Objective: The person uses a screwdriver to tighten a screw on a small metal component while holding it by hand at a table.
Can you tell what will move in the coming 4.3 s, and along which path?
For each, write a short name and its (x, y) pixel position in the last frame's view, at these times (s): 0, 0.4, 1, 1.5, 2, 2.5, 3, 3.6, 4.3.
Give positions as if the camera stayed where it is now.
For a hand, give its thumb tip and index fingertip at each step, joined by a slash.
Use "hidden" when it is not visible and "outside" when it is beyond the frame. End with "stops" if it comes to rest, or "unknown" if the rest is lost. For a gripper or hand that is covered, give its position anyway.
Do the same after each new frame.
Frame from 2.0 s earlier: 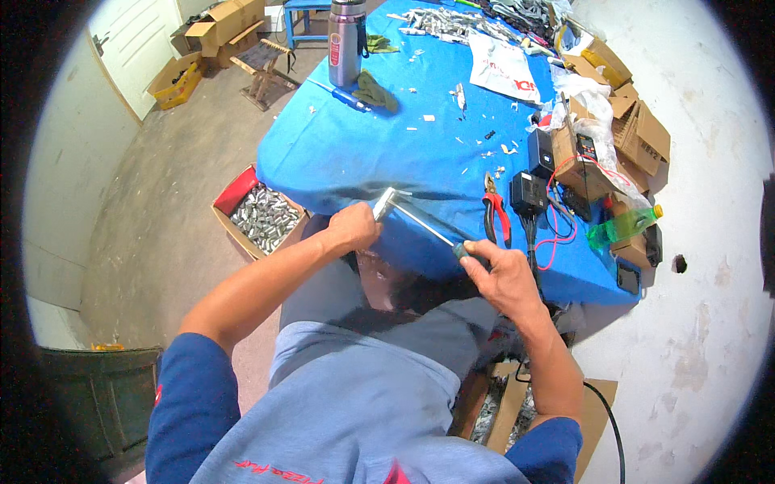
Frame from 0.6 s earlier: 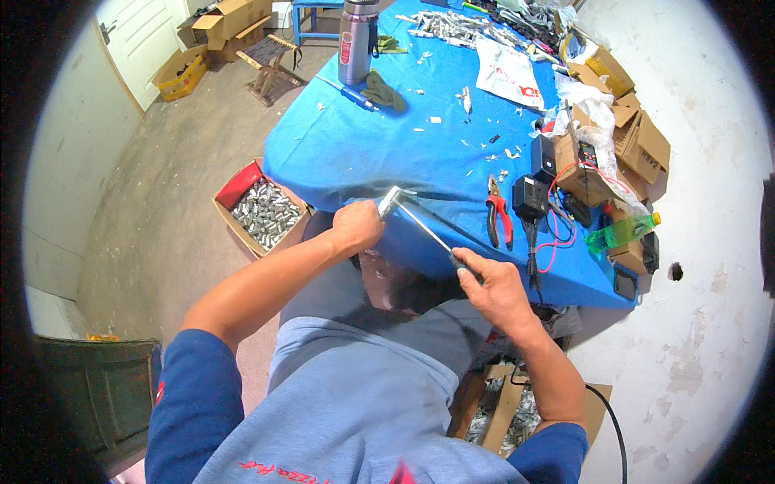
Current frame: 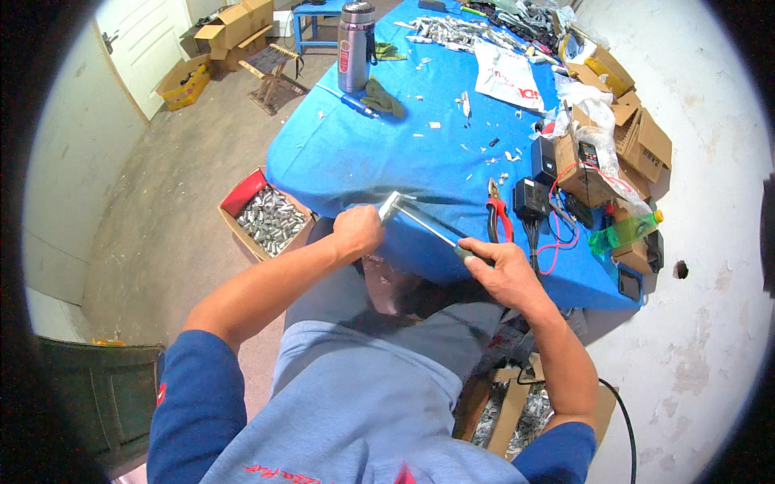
long screwdriver with teal handle: (444, 240) (447, 235) (439, 248) (434, 250) (437, 256) (437, 260) (428, 222) (408, 211) (395, 205)
small silver metal component: (386, 209) (384, 208) (384, 207) (385, 206) (386, 210) (381, 213) (387, 220) (392, 232) (396, 252)
left hand: (375, 227)/(368, 227) (377, 227)/(367, 227) (378, 227)/(368, 227) (381, 228)/(366, 228) (385, 231)/(371, 234) (390, 220)/(376, 241) (393, 223)/(392, 255) (396, 233)/(401, 270) (419, 258)/(417, 300)
right hand: (472, 259)/(463, 242) (473, 254)/(464, 240) (463, 259)/(454, 252) (455, 273)/(450, 263) (458, 283)/(459, 267) (460, 289)/(454, 273) (416, 258)/(417, 255) (407, 243)/(402, 238) (408, 246)/(393, 236)

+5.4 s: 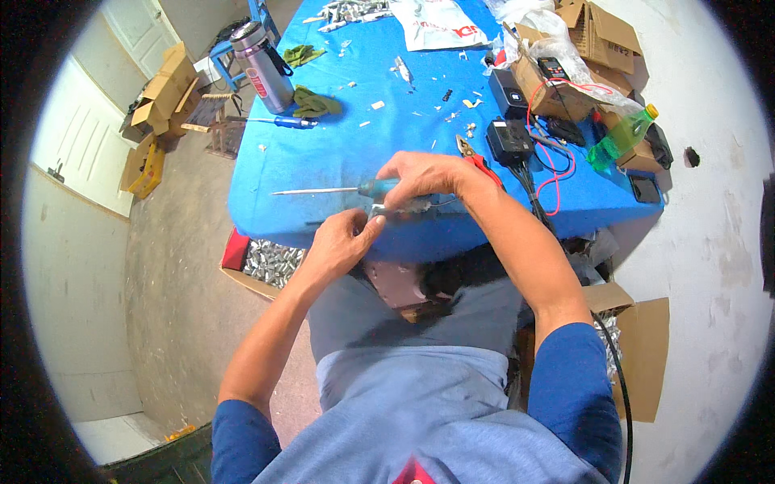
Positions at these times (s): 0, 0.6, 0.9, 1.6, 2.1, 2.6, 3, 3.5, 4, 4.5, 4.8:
long screwdriver with teal handle: (348, 190) (406, 157) (379, 177) (449, 194) (441, 269) (434, 272) (434, 272) (432, 264) (433, 259) (438, 247) (439, 249)
small silver metal component: (397, 208) (396, 205) (389, 209) (394, 206) (395, 205) (394, 203) (392, 201) (387, 197) stops
left hand: (380, 220)/(363, 232) (372, 208)/(361, 225) (378, 221)/(366, 234) (378, 225)/(375, 248) (379, 223)/(378, 246) (381, 223)/(378, 246) (382, 224)/(378, 246) (383, 222)/(379, 244) (381, 220)/(377, 239) stops
right hand: (392, 209)/(383, 204) (417, 187)/(422, 167) (407, 211)/(411, 183) (459, 239)/(466, 212) (465, 304)/(465, 276) (459, 305)/(459, 280) (459, 305)/(458, 282) (460, 293)/(458, 267) (463, 284)/(456, 263) (466, 267)/(459, 248) (465, 271)/(460, 251)

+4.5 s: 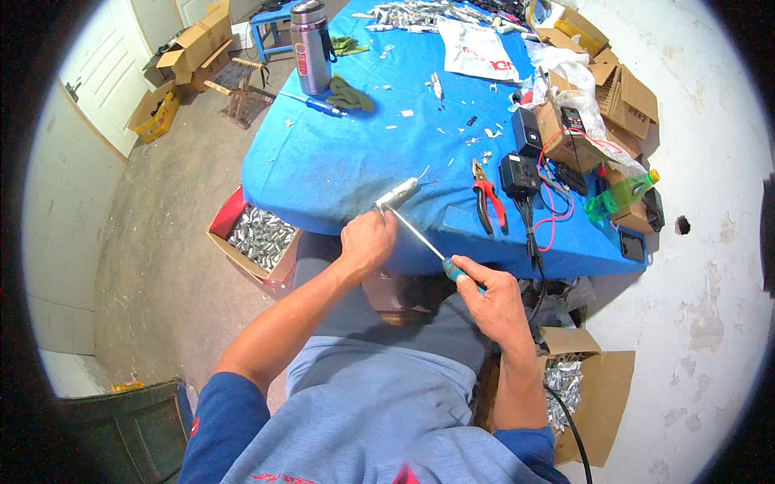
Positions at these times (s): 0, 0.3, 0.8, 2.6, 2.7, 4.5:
long screwdriver with teal handle: (440, 255) (440, 258) (439, 258) (438, 146) (432, 152) (410, 154)
small silver metal component: (397, 194) (400, 197) (396, 194) (418, 196) (425, 195) (399, 201)
left hand: (390, 215)/(377, 232) (387, 214)/(379, 235) (387, 218)/(376, 235) (417, 237)/(392, 254) (411, 234)/(386, 250) (370, 182)/(359, 187)
right hand: (462, 279)/(458, 261) (461, 282)/(458, 264) (462, 285)/(458, 267) (423, 189)/(428, 183) (427, 187)/(426, 180) (421, 192)/(420, 176)

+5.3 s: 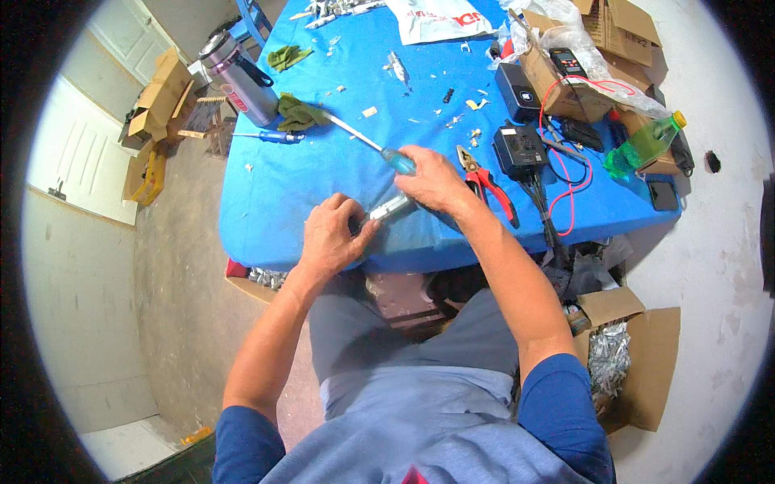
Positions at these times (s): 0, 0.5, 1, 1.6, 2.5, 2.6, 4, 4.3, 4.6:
long screwdriver with teal handle: (375, 146) (458, 245) (449, 280) (441, 274) (438, 266) (440, 266) (440, 269) (443, 262) (445, 261)
right hand: (397, 178)/(400, 161) (485, 286)/(484, 252) (476, 316)/(477, 287) (464, 316)/(464, 282) (457, 301)/(457, 276) (460, 300)/(459, 277) (468, 302)/(460, 277) (464, 296)/(461, 272) (475, 286)/(464, 269)

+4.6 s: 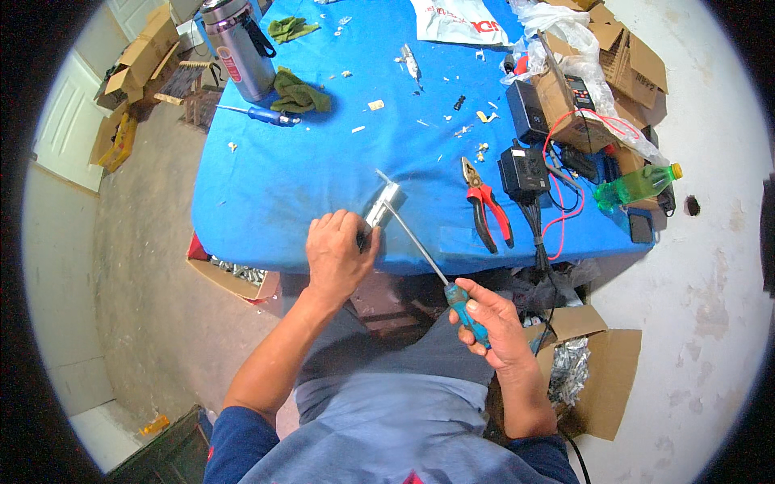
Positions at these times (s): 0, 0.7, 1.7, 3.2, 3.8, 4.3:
long screwdriver with teal handle: (440, 275) (439, 272) (436, 272) (441, 265) (429, 259) (439, 266)
left hand: (374, 230)/(359, 230) (373, 229)/(359, 229) (374, 226)/(359, 227) (375, 228)/(360, 230) (377, 221)/(361, 223) (383, 214)/(360, 216)
right hand: (469, 303)/(457, 284) (471, 296)/(455, 282) (459, 296)/(450, 279) (464, 295)/(459, 272) (446, 301)/(450, 273) (457, 299)/(454, 275)

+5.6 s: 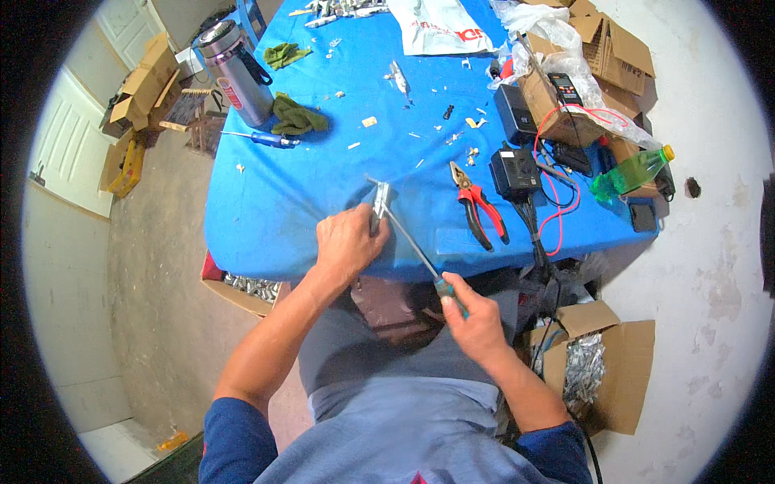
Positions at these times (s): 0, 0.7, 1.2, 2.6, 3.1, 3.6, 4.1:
long screwdriver with teal handle: (429, 265) (416, 192) (380, 169) (352, 153) (433, 282) (426, 282) (428, 273)
small silver metal component: (380, 202) (383, 213) (380, 225) (377, 216) (376, 212) stops
left hand: (384, 222)/(364, 228) (387, 231)/(365, 237) (393, 248)/(368, 249) (354, 231)/(345, 228) stops
right hand: (449, 297)/(448, 272) (409, 237)/(416, 230) (379, 217)/(389, 198) (375, 193)/(377, 176) (454, 321)/(457, 294) (448, 317)/(449, 291) (455, 311)/(450, 284)

